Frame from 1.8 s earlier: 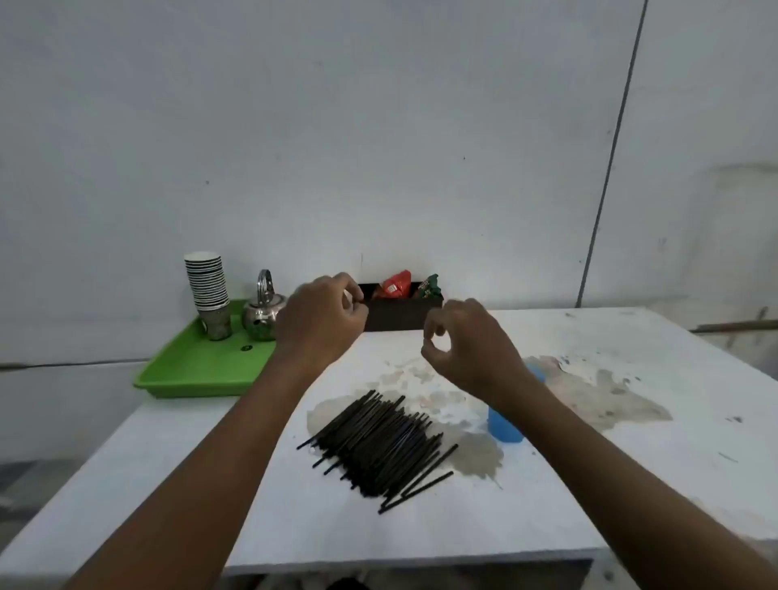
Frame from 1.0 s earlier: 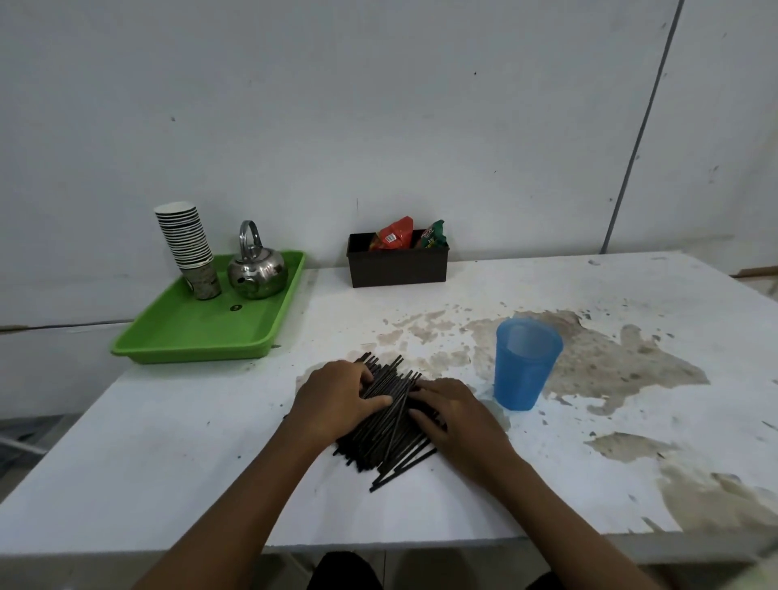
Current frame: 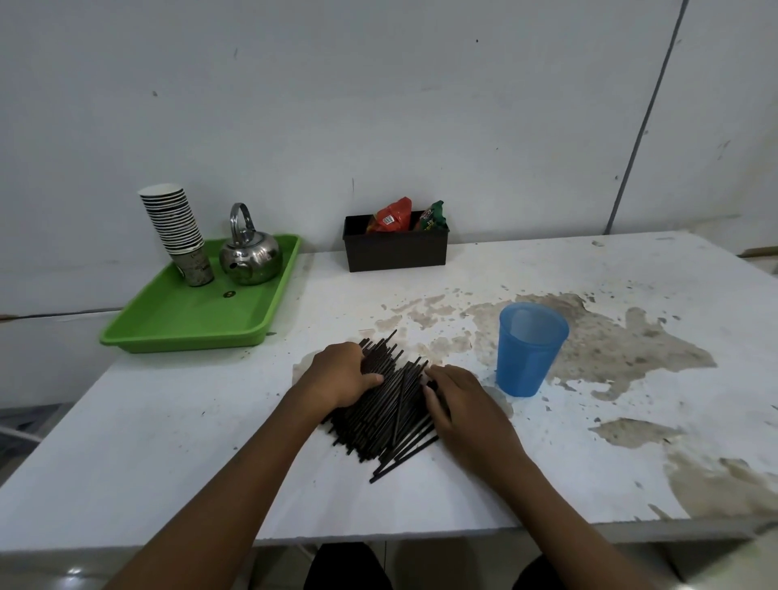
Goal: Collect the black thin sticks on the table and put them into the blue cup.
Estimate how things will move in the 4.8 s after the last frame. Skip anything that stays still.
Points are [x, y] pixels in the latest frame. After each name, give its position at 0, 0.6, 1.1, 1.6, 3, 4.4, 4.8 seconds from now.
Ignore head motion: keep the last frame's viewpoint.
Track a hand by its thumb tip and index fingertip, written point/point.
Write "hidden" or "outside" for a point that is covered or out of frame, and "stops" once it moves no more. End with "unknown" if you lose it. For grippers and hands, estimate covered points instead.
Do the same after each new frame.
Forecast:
bunch of thin black sticks: [368, 362] [351, 332] [442, 326] [482, 362] [491, 379] [526, 323] [528, 323]
left hand: [382, 374]/[361, 375] [364, 326]/[364, 342] [449, 311]/[461, 311] [495, 366]/[502, 365] [499, 376]/[509, 388] [534, 304]/[523, 288] [459, 330]/[464, 321]
right hand: [428, 386]/[424, 368] [440, 391]/[433, 367] [498, 417]/[482, 388] [537, 425]/[516, 403] [542, 355]/[574, 308] [507, 373]/[527, 348] [514, 391]/[544, 374]

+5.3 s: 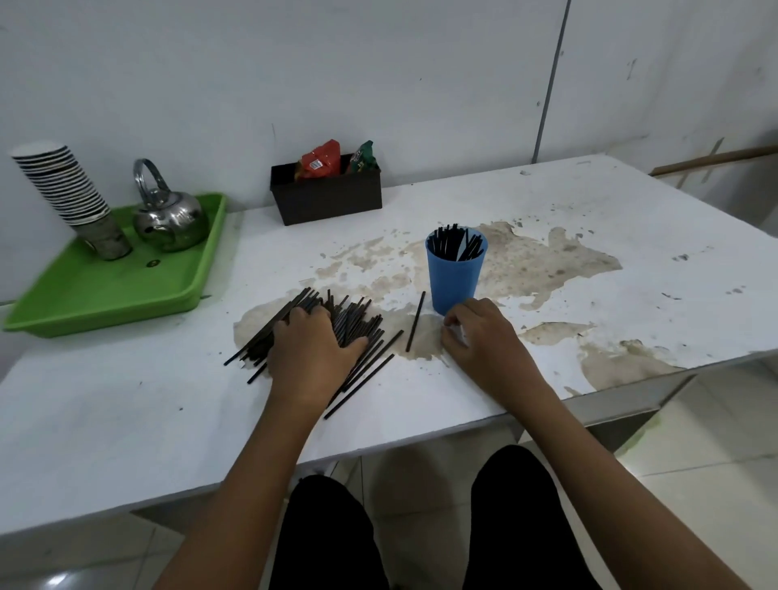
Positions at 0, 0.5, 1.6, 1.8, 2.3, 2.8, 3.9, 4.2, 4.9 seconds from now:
bunch of thin black sticks: hidden [327, 325] [323, 287] [359, 270] [424, 279] [421, 271] [396, 274] [409, 282] [438, 301]
left hand: [366, 335]/[322, 316] [347, 321]/[331, 302] [338, 274]/[334, 292] [368, 254]/[376, 279] [433, 274]/[446, 286] [431, 263]/[437, 269] [415, 262]/[419, 258] [428, 274]/[425, 265] [461, 304]/[477, 309]
right hand: [449, 328]/[454, 330] [451, 325]/[454, 328] [447, 326]/[450, 327] [445, 317]/[443, 318] [515, 287]/[487, 296] [514, 233]/[480, 235] [424, 356]/[446, 348] [441, 355]/[458, 350] [506, 276]/[450, 242]

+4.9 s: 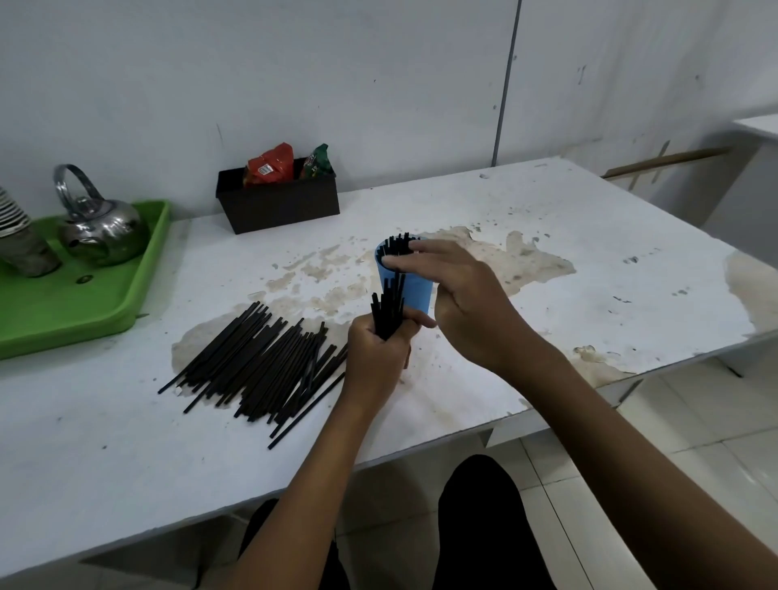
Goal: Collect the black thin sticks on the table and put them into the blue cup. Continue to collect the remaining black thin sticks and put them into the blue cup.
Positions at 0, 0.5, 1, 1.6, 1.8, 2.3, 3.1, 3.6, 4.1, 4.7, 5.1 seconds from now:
bunch of thin black sticks: [388, 316] [380, 319] [383, 321] [378, 318] [357, 309] [332, 214] [393, 241] [394, 250] stops
left hand: [412, 318]/[427, 323] [405, 318]/[407, 341] [407, 312]/[413, 334] [404, 304]/[412, 310] [378, 287]/[390, 280] [338, 176]/[348, 159] [426, 228]/[401, 209] [411, 239]/[368, 209] [357, 264]/[331, 227] [306, 346]/[269, 331] [291, 337]/[262, 343]
right hand: [453, 290]/[396, 255] [435, 313]/[379, 275] [417, 318]/[371, 281] [402, 322]/[370, 270] [432, 295]/[436, 247] [398, 315]/[424, 279] [399, 313]/[423, 282] [400, 319]/[420, 289] [408, 344]/[422, 336] [355, 363]/[354, 355] [359, 362]/[355, 354]

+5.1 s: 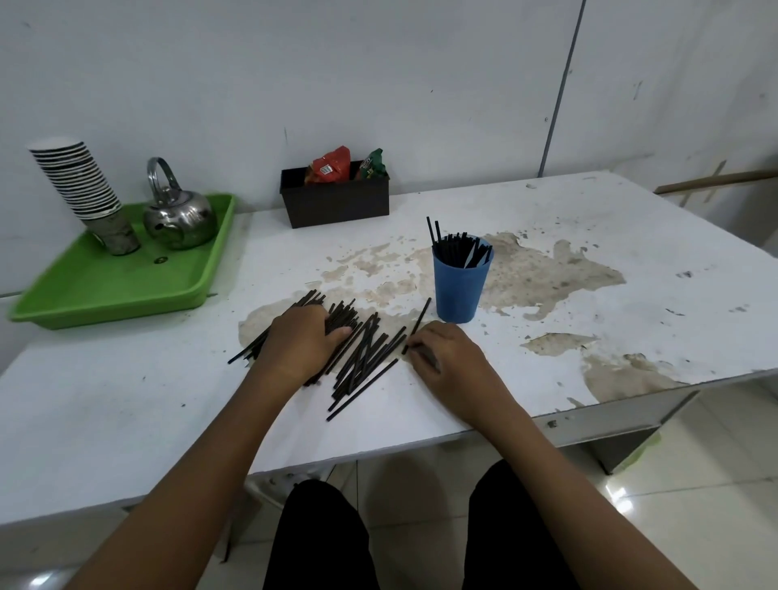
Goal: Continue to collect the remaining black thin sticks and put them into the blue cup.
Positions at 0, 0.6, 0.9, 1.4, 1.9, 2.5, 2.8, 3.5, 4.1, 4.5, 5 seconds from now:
bunch of thin black sticks: [322, 331] [334, 283] [413, 286] [437, 310] [436, 317] [403, 252] [427, 212] [457, 236] [464, 249] stops
left hand: [349, 322]/[321, 327] [353, 264]/[356, 283] [426, 265]/[438, 275] [454, 305]/[467, 302] [452, 309]/[463, 315] [408, 229]/[426, 236] [419, 183]/[441, 186] [467, 227]/[475, 231] [484, 252]/[464, 221] [465, 243]/[461, 217] [382, 284]/[390, 263]
right hand: [412, 350]/[408, 342] [448, 333]/[439, 320] [480, 301]/[468, 286] [479, 308]/[434, 267] [487, 316]/[437, 279] [472, 324]/[488, 287] [470, 327]/[482, 290] [467, 324]/[481, 290] [470, 325]/[481, 290] [474, 326]/[482, 295] [435, 352]/[430, 342]

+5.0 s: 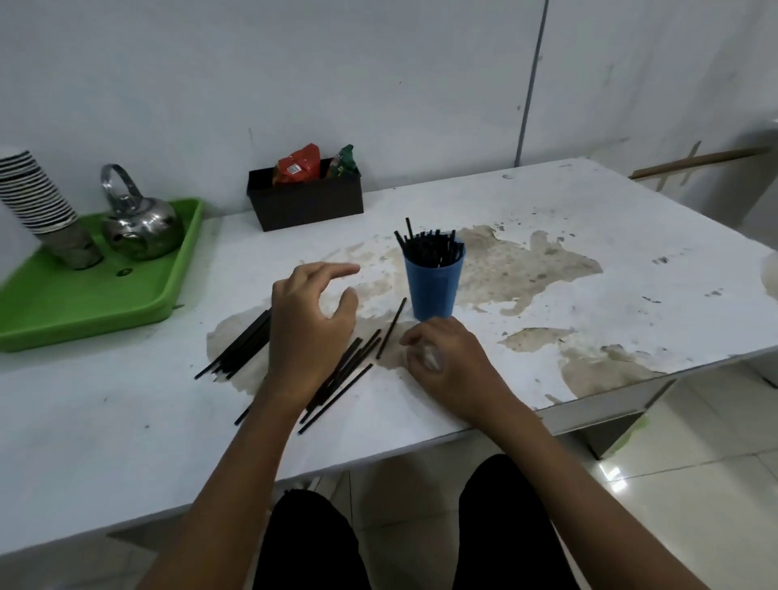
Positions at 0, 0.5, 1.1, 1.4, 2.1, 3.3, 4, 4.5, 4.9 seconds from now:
bunch of thin black sticks: hidden hidden [288, 353] [286, 347] [284, 337] [306, 292] [325, 295] [325, 291] [332, 295]
single thin black stick: hidden hidden hidden hidden hidden hidden [347, 309] [374, 302] [383, 311]
left hand: [350, 288]/[356, 266] [338, 349]/[295, 326] [330, 341]/[270, 325] [320, 332]/[285, 325] [303, 325]/[276, 337] [301, 267]/[313, 266] [323, 271]/[339, 272] [331, 283]/[346, 284] [339, 288]/[352, 295]
right hand: [409, 355]/[404, 345] [360, 350]/[346, 339] [384, 340]/[361, 323] [385, 342]/[361, 323] [384, 340]/[363, 324] [370, 332]/[360, 319] [347, 306]/[345, 301] [378, 279]/[379, 276] [384, 287]/[341, 228]

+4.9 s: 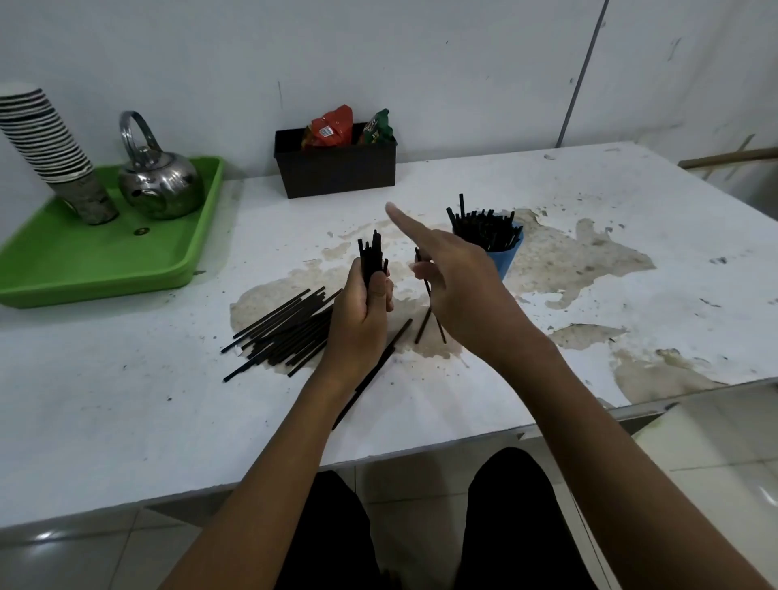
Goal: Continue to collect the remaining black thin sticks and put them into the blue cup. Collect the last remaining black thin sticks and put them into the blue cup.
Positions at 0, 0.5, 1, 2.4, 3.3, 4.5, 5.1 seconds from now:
bunch of thin black sticks: [373, 274] [379, 275] [368, 276] [421, 172] [460, 218] [484, 229] [484, 229]
single thin black stick: [430, 296] [431, 293] [435, 309] [560, 185] hidden hidden hidden
pile of thin black sticks: [288, 331] [288, 331] [288, 331] [288, 331] [288, 331] [288, 331] [305, 313]
left hand: [383, 267]/[395, 276] [386, 269]/[395, 286] [384, 265]/[392, 265] [425, 136]/[440, 133] [471, 196]/[483, 186] [463, 178]/[465, 148] [347, 320]/[299, 283]
right hand: [431, 270]/[393, 201] [445, 285]/[375, 232] [433, 291]/[373, 216] [583, 155]/[601, 146] [519, 252]/[512, 233] [517, 266]/[512, 224] [373, 351]/[369, 339]

